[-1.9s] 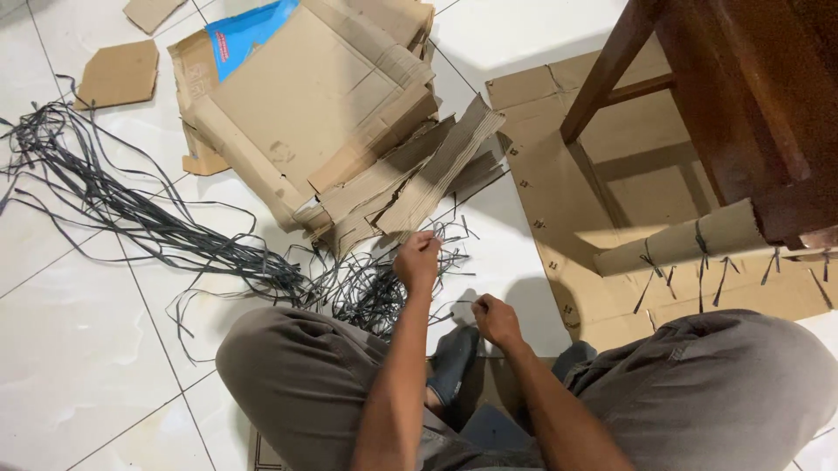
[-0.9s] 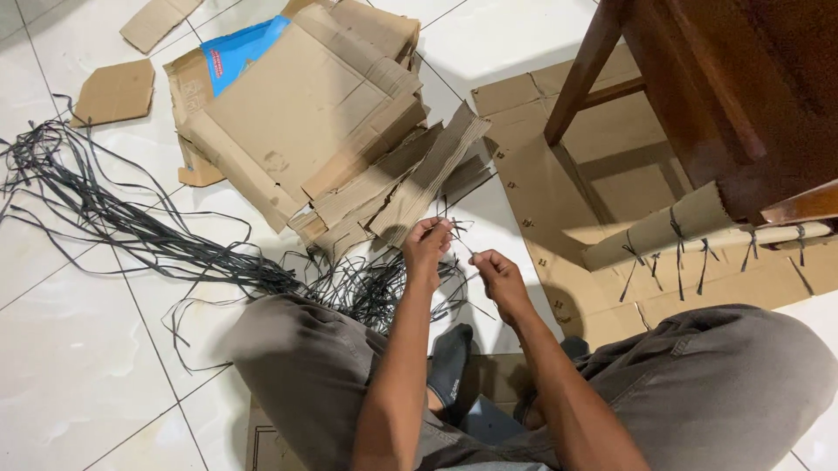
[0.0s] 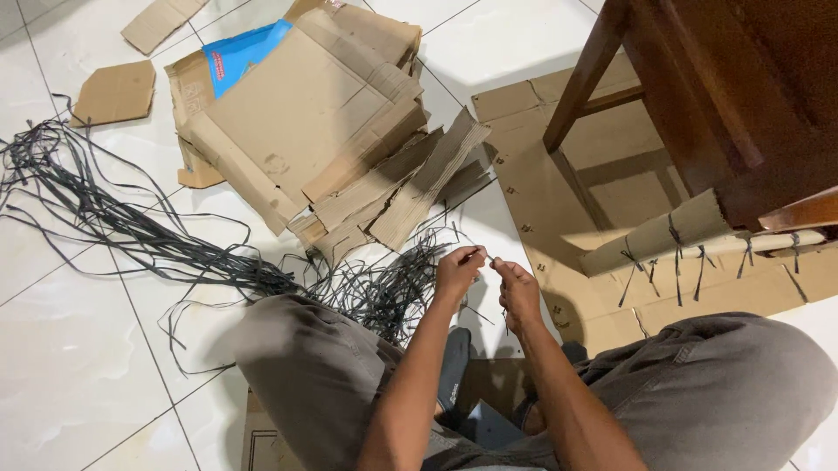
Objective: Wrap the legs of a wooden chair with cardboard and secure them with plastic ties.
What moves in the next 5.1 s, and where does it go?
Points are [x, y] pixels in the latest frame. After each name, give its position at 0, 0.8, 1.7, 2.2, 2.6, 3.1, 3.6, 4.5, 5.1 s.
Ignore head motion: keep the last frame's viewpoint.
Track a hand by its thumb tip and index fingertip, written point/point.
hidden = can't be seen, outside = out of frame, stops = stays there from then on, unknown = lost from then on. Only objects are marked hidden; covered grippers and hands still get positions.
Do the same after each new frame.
short black plastic tie: [488, 258] [571, 280] [617, 286] [602, 286] [602, 288] [596, 284] [599, 286] [594, 285] [590, 284]
left hand: [486, 251]/[482, 252] [570, 272]/[567, 273] [594, 241]/[593, 246] [607, 249]/[593, 263] [576, 252]/[569, 257] [571, 276]/[564, 275] [581, 292]/[583, 292] [575, 293]/[581, 292] [570, 295]/[575, 294]
right hand: [497, 263]/[493, 268] [574, 287]/[572, 292] [630, 287]/[630, 297] [610, 271]/[603, 286] [620, 282]/[612, 289] [603, 302]/[599, 309] [597, 301]/[592, 307] [602, 296]/[601, 292] [596, 286]/[597, 281]

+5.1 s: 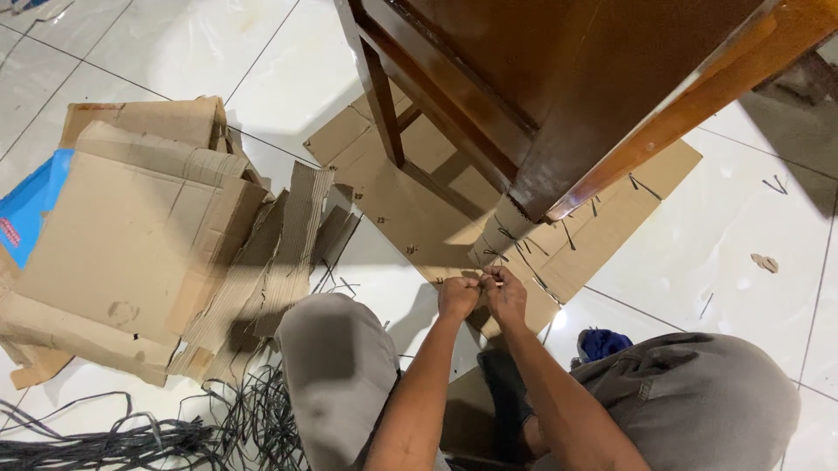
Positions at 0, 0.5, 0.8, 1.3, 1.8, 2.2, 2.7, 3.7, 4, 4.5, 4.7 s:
left hand: [472, 288]/[477, 285] [471, 283]/[477, 279] [471, 282]/[475, 281] [476, 281]/[476, 281] [470, 278]/[481, 277] [470, 285]/[477, 278] [473, 287]/[476, 283] [469, 271]/[450, 270] [457, 272]/[458, 278] [488, 286]/[484, 282] [488, 288]/[485, 283]
right hand: [484, 275]/[484, 269] [485, 286]/[484, 279] [486, 288]/[480, 279] [483, 286]/[484, 285] [485, 282]/[483, 285] [484, 288]/[483, 287] [485, 290]/[485, 286] [500, 284]/[508, 281] [508, 281]/[511, 282] [492, 292]/[493, 294] [486, 291]/[486, 300]

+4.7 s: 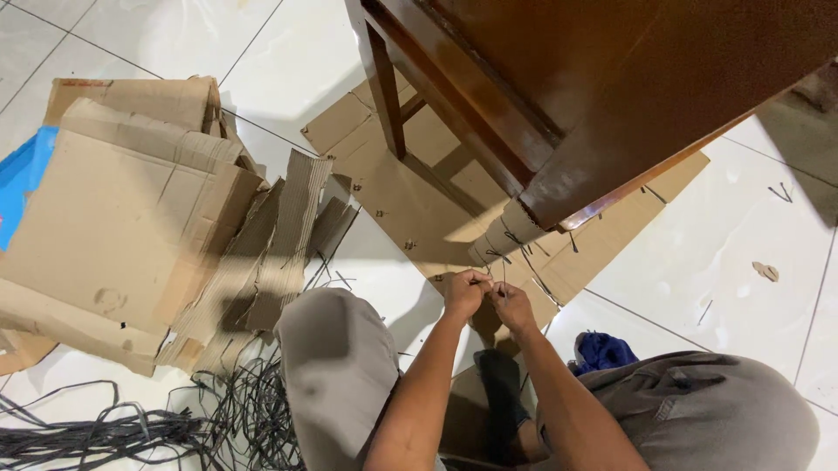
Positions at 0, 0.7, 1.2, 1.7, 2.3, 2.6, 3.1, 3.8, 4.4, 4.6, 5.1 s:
left hand: [492, 285]/[490, 279] [482, 282]/[488, 275] [479, 274]/[483, 272] [484, 267]/[477, 269] [487, 268]/[476, 270] [485, 268]/[476, 269] [489, 268]/[480, 270] [489, 275]/[487, 273] [486, 275]/[486, 272] [484, 274]/[485, 272] [477, 268]/[480, 277]
right hand: [491, 288]/[490, 297] [498, 276]/[497, 275] [498, 280]/[492, 276] [494, 275]/[496, 273] [491, 277]/[494, 279] [492, 279]/[492, 280] [494, 277]/[496, 274] [495, 279]/[491, 276] [492, 278]/[491, 276] [495, 281]/[492, 277] [498, 286]/[497, 288]

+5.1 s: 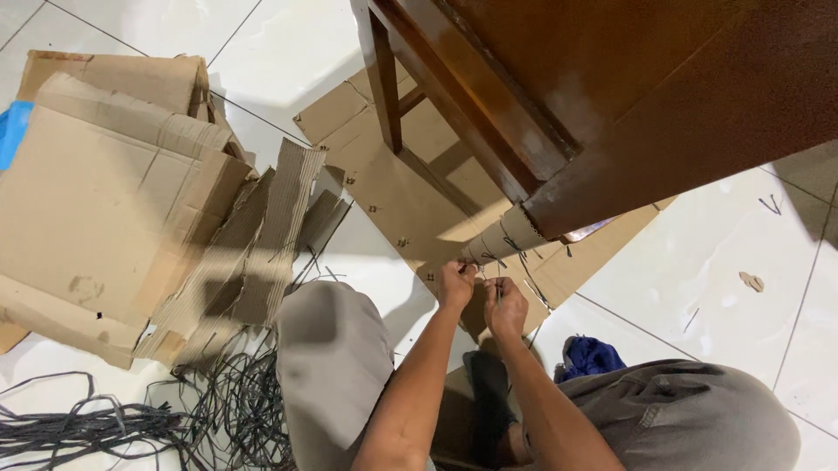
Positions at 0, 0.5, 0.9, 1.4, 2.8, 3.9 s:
short black plastic tie: [483, 272] [483, 274] [483, 275] [486, 276] [483, 276] [501, 281]
left hand: [469, 266]/[471, 275] [475, 265]/[473, 270] [476, 268]/[472, 268] [484, 279]/[484, 274] [481, 273]/[479, 268] [441, 175]/[439, 169]
right hand: [490, 285]/[489, 287] [487, 288]/[485, 287] [484, 290]/[485, 292] [486, 292]/[486, 293] [472, 317]/[477, 307] [652, 233]/[634, 227]

